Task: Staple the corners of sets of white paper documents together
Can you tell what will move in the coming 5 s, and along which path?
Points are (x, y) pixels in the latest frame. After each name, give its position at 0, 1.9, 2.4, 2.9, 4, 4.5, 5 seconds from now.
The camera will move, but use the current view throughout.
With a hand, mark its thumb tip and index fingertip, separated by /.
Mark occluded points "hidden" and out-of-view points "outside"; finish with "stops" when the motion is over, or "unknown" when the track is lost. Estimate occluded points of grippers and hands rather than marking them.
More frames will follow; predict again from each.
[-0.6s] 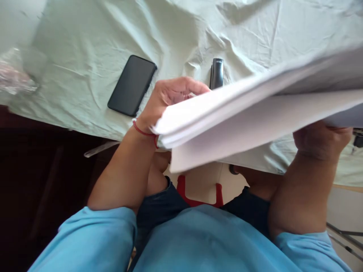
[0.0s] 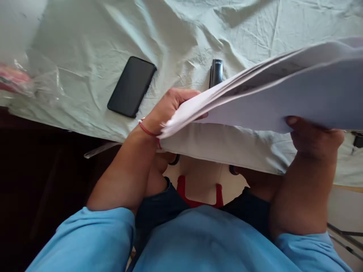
stack of white paper sheets: (269, 92) (259, 97) (265, 73) (254, 104) (264, 92) (270, 90) (266, 98)
left hand: (210, 119)/(205, 111) (219, 79)/(217, 86) (205, 77)/(200, 100) (209, 88)/(197, 103) (209, 101)/(193, 82) (214, 114)/(215, 97) (212, 112)/(210, 111)

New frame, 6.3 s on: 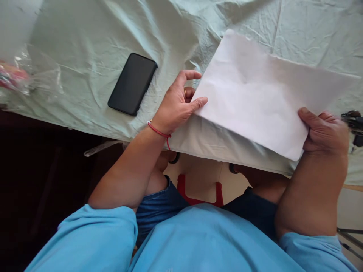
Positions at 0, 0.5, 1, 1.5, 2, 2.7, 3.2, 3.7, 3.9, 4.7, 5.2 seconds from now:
stack of white paper sheets: (264, 97) (247, 121) (243, 142) (256, 142) (255, 142) (258, 140) (258, 140) (255, 150) (251, 145) (253, 101) (267, 79)
left hand: (206, 98)/(202, 80) (200, 91)/(206, 94) (199, 100)/(202, 105) (205, 105)/(212, 110) (205, 105)/(206, 94) (208, 103)/(213, 86) (206, 100)/(221, 87) (204, 97)/(221, 83) (202, 88)/(211, 79) (207, 94)/(203, 88) (215, 101)/(214, 100)
right hand: (297, 109)/(300, 107) (282, 129)/(281, 126) (283, 131)/(279, 127) (296, 123)/(294, 118) (296, 124)/(293, 121) (300, 124)/(297, 120) (299, 124)/(297, 119) (296, 123)/(293, 119) (295, 118)/(291, 114) (308, 97)/(308, 93) (342, 91)/(329, 91)

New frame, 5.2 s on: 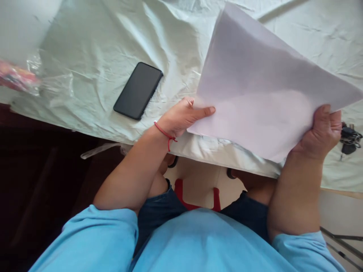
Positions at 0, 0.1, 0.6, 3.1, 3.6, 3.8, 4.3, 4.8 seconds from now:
stack of white paper sheets: (264, 92) (266, 86) (248, 93) (251, 99) (246, 95) (247, 99) stops
left hand: (217, 109)/(216, 108) (216, 107)/(216, 106) (213, 102)/(211, 102) (191, 61)/(191, 96) unknown
right hand: (328, 106)/(317, 105) (329, 106)/(316, 108) (282, 114)/(281, 111) (284, 114)/(285, 109) stops

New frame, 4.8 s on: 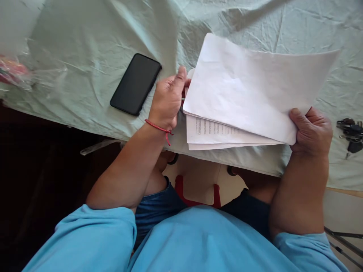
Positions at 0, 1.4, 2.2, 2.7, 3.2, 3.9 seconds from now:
stack of white paper sheets: (250, 94) (255, 87) (254, 91) (254, 90) (253, 86) (250, 103)
left hand: (187, 60)/(190, 87) (207, 86)/(192, 98) (204, 86)/(191, 101) (198, 89)/(190, 96) (194, 79)/(190, 93) (199, 99)/(187, 101)
right hand: (290, 110)/(291, 105) (298, 107)/(295, 104) stops

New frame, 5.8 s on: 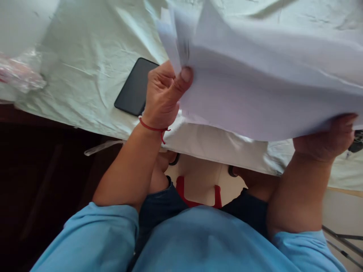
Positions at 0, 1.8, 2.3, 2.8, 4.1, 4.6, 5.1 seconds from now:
stack of white paper sheets: (264, 82) (257, 87) (266, 98) (263, 108) (270, 87) (263, 62) (267, 71)
left hand: (184, 71)/(197, 75) (210, 120)/(208, 92) (207, 112)/(204, 97) (207, 107)/(210, 102) (206, 100)/(201, 93) (213, 98)/(210, 82) (214, 91)/(211, 86)
right hand: (354, 116)/(319, 110) (289, 121)/(310, 112) (271, 124)/(292, 114) (273, 122)/(282, 121) unknown

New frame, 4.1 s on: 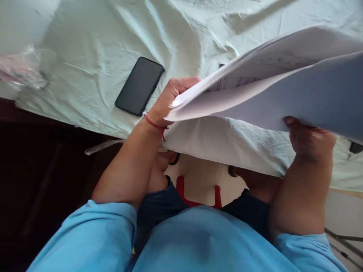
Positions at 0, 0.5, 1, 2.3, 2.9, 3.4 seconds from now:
stack of white paper sheets: (272, 87) (265, 61) (268, 70) (257, 127) (257, 149) (259, 148)
left hand: (207, 99)/(202, 93) (214, 98)/(211, 82) (215, 90)/(212, 86) (226, 98)/(213, 107) (211, 112)/(209, 107) (210, 106)/(207, 101)

